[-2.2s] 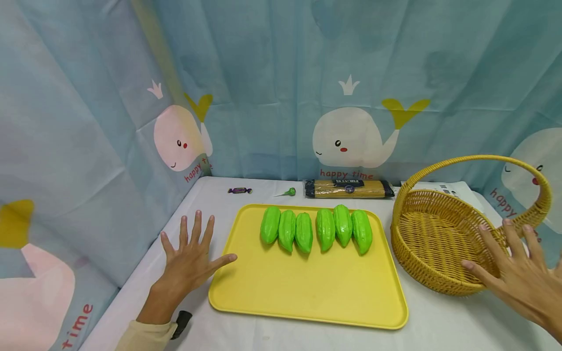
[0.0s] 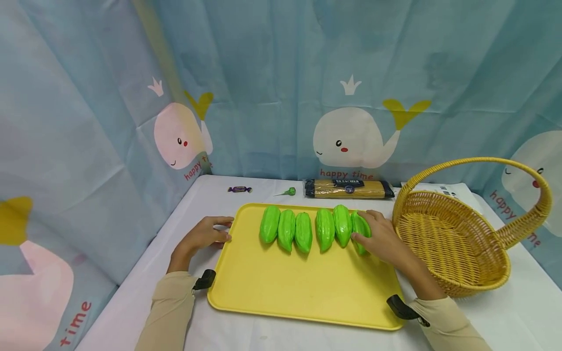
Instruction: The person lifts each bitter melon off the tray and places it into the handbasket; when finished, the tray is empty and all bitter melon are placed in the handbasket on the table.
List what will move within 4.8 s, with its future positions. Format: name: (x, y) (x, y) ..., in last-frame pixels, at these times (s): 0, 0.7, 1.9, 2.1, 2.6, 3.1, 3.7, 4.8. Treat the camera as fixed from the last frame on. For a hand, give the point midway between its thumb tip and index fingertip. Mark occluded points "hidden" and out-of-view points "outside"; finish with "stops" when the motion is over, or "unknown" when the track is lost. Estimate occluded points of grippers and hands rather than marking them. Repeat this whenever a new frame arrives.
green bitter melon: (360, 230) (360, 241) (410, 248) (429, 243) (445, 222) (434, 217) (419, 222) (411, 228)
right hand: (351, 224) (350, 235) (406, 231) (428, 224) (445, 205) (435, 204) (419, 212) (414, 217)

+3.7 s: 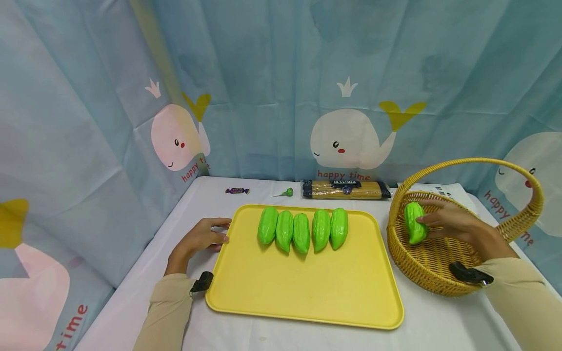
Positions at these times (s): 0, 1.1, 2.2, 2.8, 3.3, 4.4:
right hand: (415, 212) (411, 217) (410, 223) (366, 227) (345, 227) (335, 224)

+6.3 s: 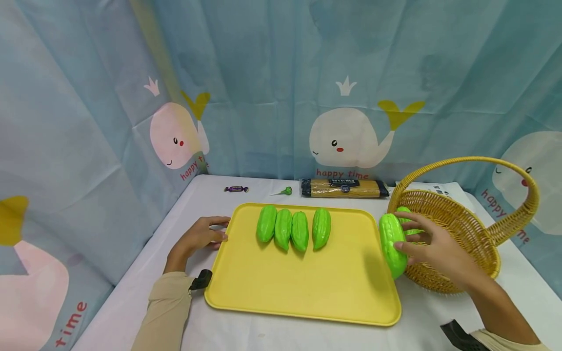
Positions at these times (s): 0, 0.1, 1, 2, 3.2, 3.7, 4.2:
green bitter melon: (393, 245) (404, 243) (436, 224) (430, 226) (424, 228) stops
right hand: (392, 227) (403, 227) (440, 210) (431, 213) (427, 214) (428, 211) (414, 219)

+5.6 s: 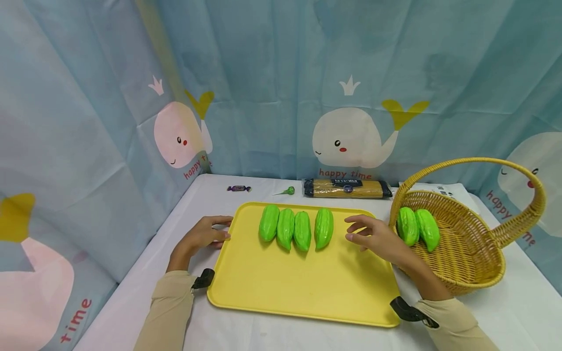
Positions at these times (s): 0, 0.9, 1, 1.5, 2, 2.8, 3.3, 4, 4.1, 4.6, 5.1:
green bitter melon: (324, 228) (323, 228) (323, 228) (322, 235) (323, 237) (346, 233) (384, 223) (447, 219) (455, 217) stops
right hand: (341, 229) (323, 219) (322, 219) (318, 223) (319, 224) (342, 219) (383, 207) (451, 202) (460, 200) (462, 202) (460, 204)

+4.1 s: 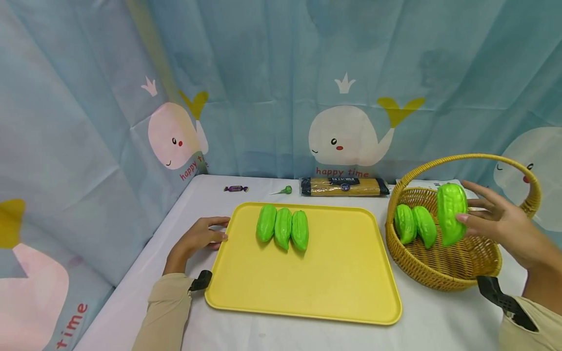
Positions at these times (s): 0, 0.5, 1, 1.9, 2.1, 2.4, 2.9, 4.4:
green bitter melon: (451, 214) (453, 213) (452, 215) (446, 221) (445, 223) stops
right hand: (456, 196) (459, 198) (457, 201) (449, 211) (449, 211) (449, 210) (448, 205) (344, 231)

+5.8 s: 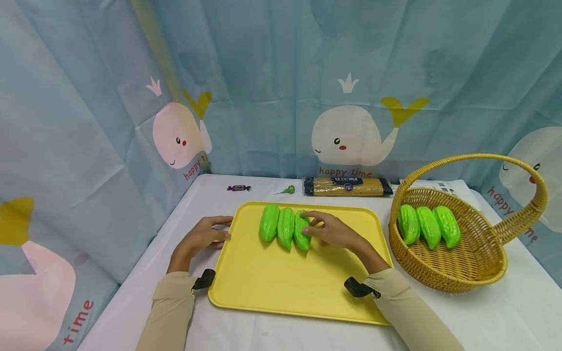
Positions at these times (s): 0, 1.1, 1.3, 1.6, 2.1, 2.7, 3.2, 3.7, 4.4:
green bitter melon: (302, 230) (316, 241) (324, 241) (342, 242) (379, 239) (419, 235) (434, 232) (429, 239) (425, 244)
right hand: (296, 223) (307, 228) (315, 226) (331, 227) (370, 223) (414, 216) (428, 212) (425, 224) (428, 225)

